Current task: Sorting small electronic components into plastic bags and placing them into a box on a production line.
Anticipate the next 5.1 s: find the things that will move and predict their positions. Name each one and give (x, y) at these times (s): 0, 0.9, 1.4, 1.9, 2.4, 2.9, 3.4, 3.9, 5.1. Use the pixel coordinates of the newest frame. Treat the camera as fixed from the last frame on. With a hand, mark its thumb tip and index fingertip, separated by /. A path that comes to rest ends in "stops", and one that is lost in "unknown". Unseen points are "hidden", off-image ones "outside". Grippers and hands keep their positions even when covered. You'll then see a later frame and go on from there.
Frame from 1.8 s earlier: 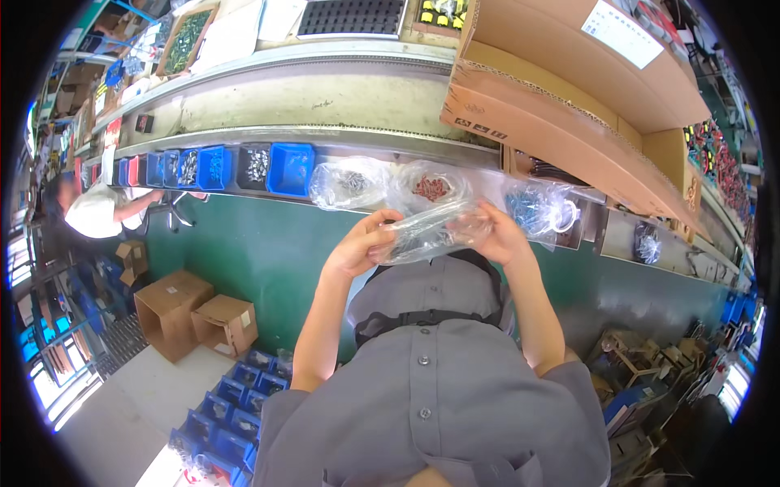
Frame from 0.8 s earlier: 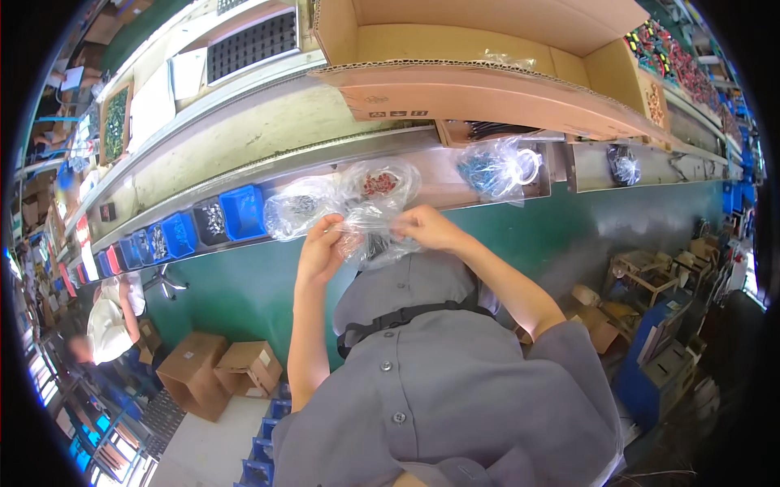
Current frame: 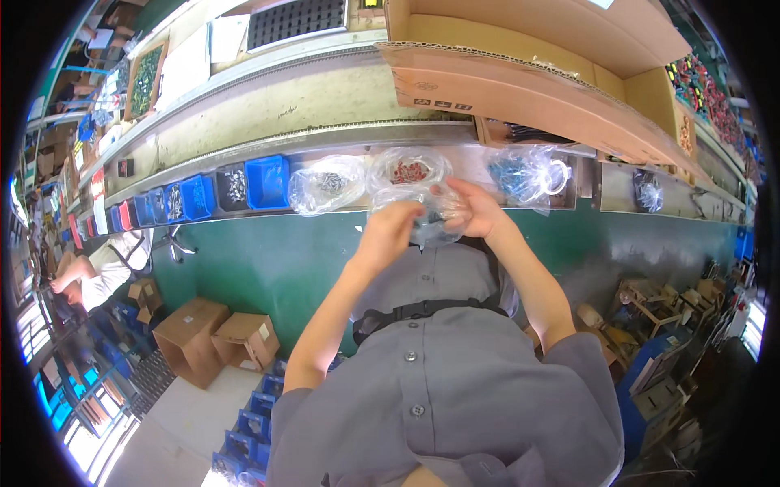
clear bag of green components: (427, 214) (478, 212) (488, 206) (432, 183) (422, 177) (412, 175) (412, 174) (421, 178) (451, 177)
clear bag of red components: (409, 172) (409, 172) (397, 175) (356, 174) (354, 175) (354, 175) (354, 175) (354, 175) (365, 169)
clear bag of silver components: (329, 184) (329, 184) (329, 184) (306, 188) (310, 187) (310, 187) (310, 187) (310, 187) (315, 180)
left hand: (408, 214)/(410, 203) (435, 204)/(439, 196) (399, 194)/(385, 162) (346, 178)/(330, 164) (418, 186)/(417, 183) (398, 187)/(396, 183) (404, 175)/(387, 177) (396, 192)/(392, 187) (326, 201)/(317, 187)
right hand: (447, 179)/(434, 188) (508, 210)/(501, 213) (519, 203)/(510, 201) (455, 172)/(454, 169) (439, 182)/(431, 170) (435, 181)/(427, 153) (430, 174)/(425, 150) (448, 155)/(444, 151) (352, 196)/(327, 181)

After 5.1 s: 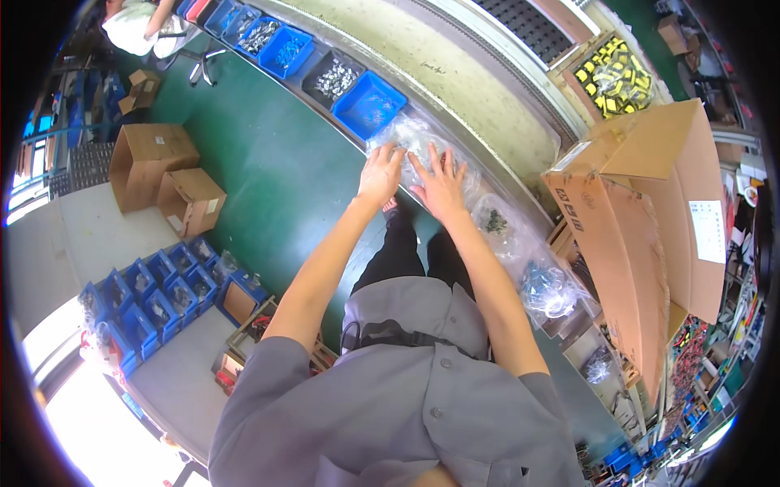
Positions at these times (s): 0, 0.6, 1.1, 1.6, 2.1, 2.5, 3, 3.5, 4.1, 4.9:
clear bag of red components: (451, 177) (464, 193) stops
clear bag of dark gray components: hidden hidden hidden (647, 287) (647, 287) (598, 260) (680, 296) (627, 441) (551, 299) (519, 292)
left hand: (396, 169)/(402, 151) (432, 190)/(442, 157) (410, 192)/(420, 174) (460, 243)/(470, 235) (635, 317)/(651, 316) (620, 324)/(635, 325) (626, 337)/(646, 334) (609, 416)/(632, 396) (535, 322)/(541, 313) (531, 334)/(537, 308)
right hand: (421, 186)/(417, 157) (454, 209)/(451, 185) (499, 322)/(506, 318) (566, 384)/(572, 365) (678, 373)/(677, 360) (609, 254)/(609, 237) (674, 304)/(675, 296) (632, 425)/(638, 408) (618, 409)/(626, 410) (588, 453)/(586, 468)

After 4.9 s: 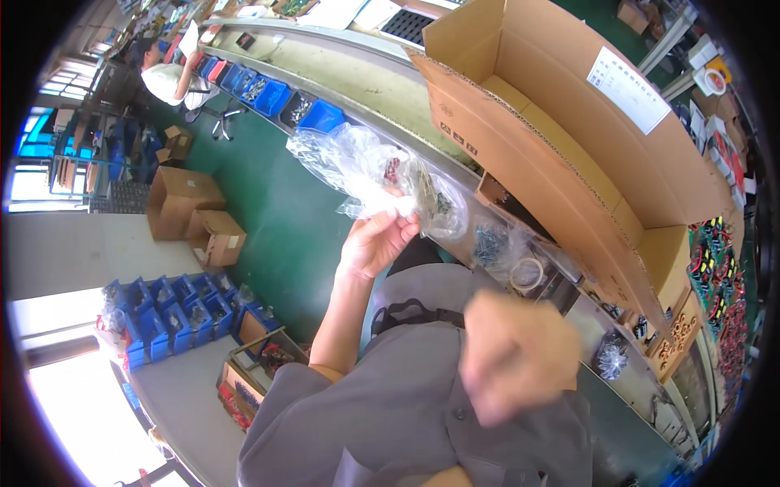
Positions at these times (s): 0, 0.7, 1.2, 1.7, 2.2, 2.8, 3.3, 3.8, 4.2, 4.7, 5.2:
clear bag of dark gray components: (384, 189) (426, 288) (405, 261) (415, 267) (398, 272) (386, 250) (415, 288) (387, 274) (394, 297) (382, 251) (382, 244)
left hand: (386, 210)/(396, 192) (437, 263)/(444, 244) (419, 242)/(421, 232) (423, 244)/(422, 242) (411, 229)/(417, 228) (403, 210)/(413, 214) (419, 250)/(433, 236) (401, 231)/(398, 244) (407, 261)/(409, 255) (387, 238)/(386, 232) (379, 247)/(377, 244)
right hand: (490, 359)/(483, 381) (446, 256)/(448, 244) (444, 248)/(444, 238) (441, 249)/(448, 243) (431, 250)/(437, 237) (421, 238)/(424, 232) (440, 259)/(441, 252) (425, 267)/(434, 261) (417, 283)/(420, 277) (406, 277)/(409, 274) (401, 289)/(407, 285)

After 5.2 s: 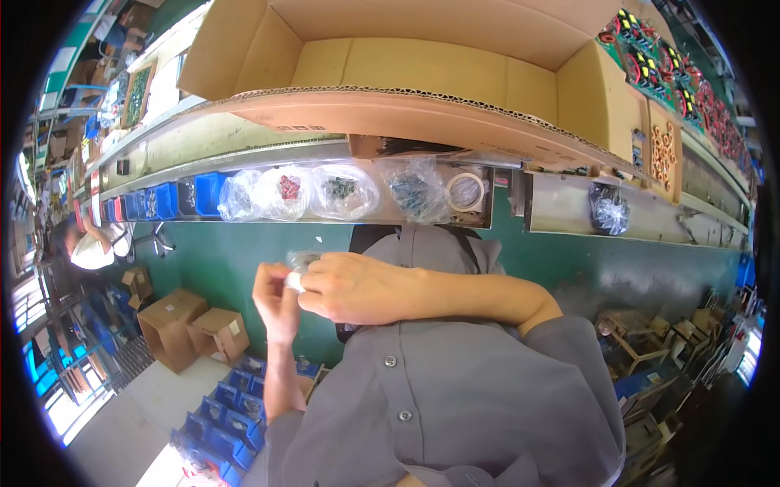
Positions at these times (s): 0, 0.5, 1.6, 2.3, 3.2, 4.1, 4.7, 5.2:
clear bag of dark gray components: (300, 270) (299, 278) (234, 274) (273, 278) (257, 344) (336, 425) (300, 429) (258, 399)
long cardboard box with white label: (414, 71) (414, 71) (414, 71) (427, 49) (245, 26) (247, 300) (256, 343) (256, 343)
left hand: (295, 278)/(289, 278) (303, 277)/(303, 275) (239, 274)/(251, 272) (279, 283)/(278, 276) (265, 354)/(263, 349) (339, 426)/(337, 424) (294, 428)/(297, 421) (254, 405)/(253, 402)
right hand: (324, 309)/(326, 303) (326, 311)/(322, 303) (674, 145)/(657, 147) (596, 95)/(598, 101) (525, 37)/(521, 12) (263, 315)/(267, 311) (282, 389)/(282, 391) (270, 389)/(264, 386)

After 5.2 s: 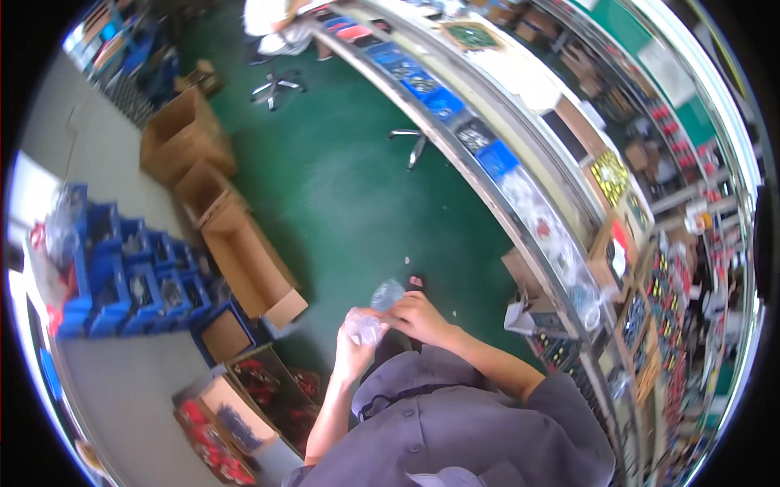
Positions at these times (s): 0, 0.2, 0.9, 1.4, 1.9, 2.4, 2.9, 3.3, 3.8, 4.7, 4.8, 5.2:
clear bag of dark gray components: (369, 321) (411, 316) (552, 280) (585, 249) (601, 245) (603, 257) (593, 259) (573, 269) (561, 279) (567, 282) (576, 282) (558, 281)
left hand: (383, 325)/(377, 319) (420, 316)/(414, 309) (559, 267)/(552, 275) (595, 231)/(580, 241) (594, 227)/(584, 224) (587, 250)/(582, 252) (592, 258)/(591, 255) (570, 273)/(567, 265) (549, 284)/(545, 283) (564, 270)/(569, 266) (572, 283)/(579, 281) (550, 277)/(550, 276)
right hand: (392, 325)/(388, 316) (444, 320)/(450, 315) (551, 292)/(552, 277) (583, 261)/(581, 258) (622, 257)/(621, 254) (624, 258)/(624, 256) (591, 273)/(587, 266) (569, 282)/(568, 279) (568, 283)/(568, 279) (563, 309)/(569, 288) (561, 307)/(566, 287) (557, 292)/(556, 289)

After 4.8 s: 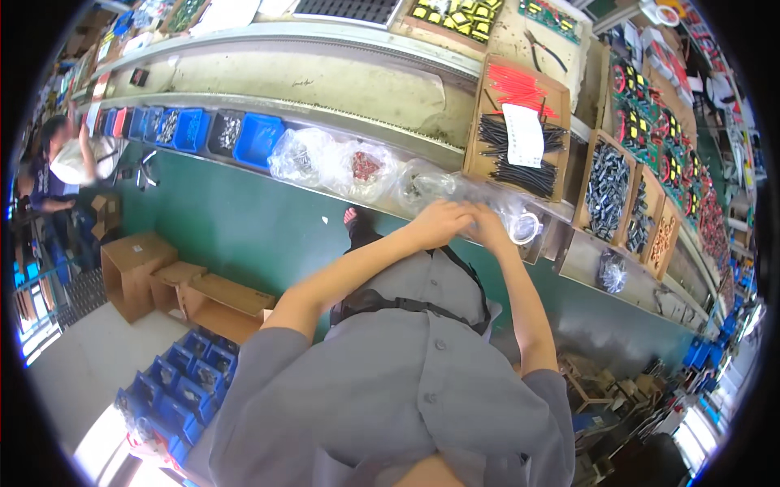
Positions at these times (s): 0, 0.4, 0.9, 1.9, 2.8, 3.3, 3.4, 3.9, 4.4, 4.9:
clear bag of dark gray components: (469, 198) (447, 202) (456, 193) (450, 182) hidden hidden hidden hidden hidden hidden
shallow empty cardboard tray: (260, 364) (260, 364) (260, 364) (260, 364) (260, 364) (260, 364) (260, 364) (265, 363) (249, 379) (210, 334)
left hand: (451, 217)/(461, 210) (429, 205)/(432, 200) (460, 224)/(466, 218) (430, 202)/(428, 200) outside (208, 450)/(209, 449) (230, 407)/(232, 405) (275, 365)/(280, 373) (275, 366)/(282, 373) (290, 372)/(292, 364)
right hand: (467, 233)/(464, 202) (449, 220)/(450, 212) (459, 225)/(465, 192) (481, 205)/(465, 186) (258, 288)/(253, 283) (229, 332)/(230, 331) (234, 328)/(236, 327) (252, 338)/(251, 336) (240, 350)/(238, 351) (239, 326)/(238, 322)

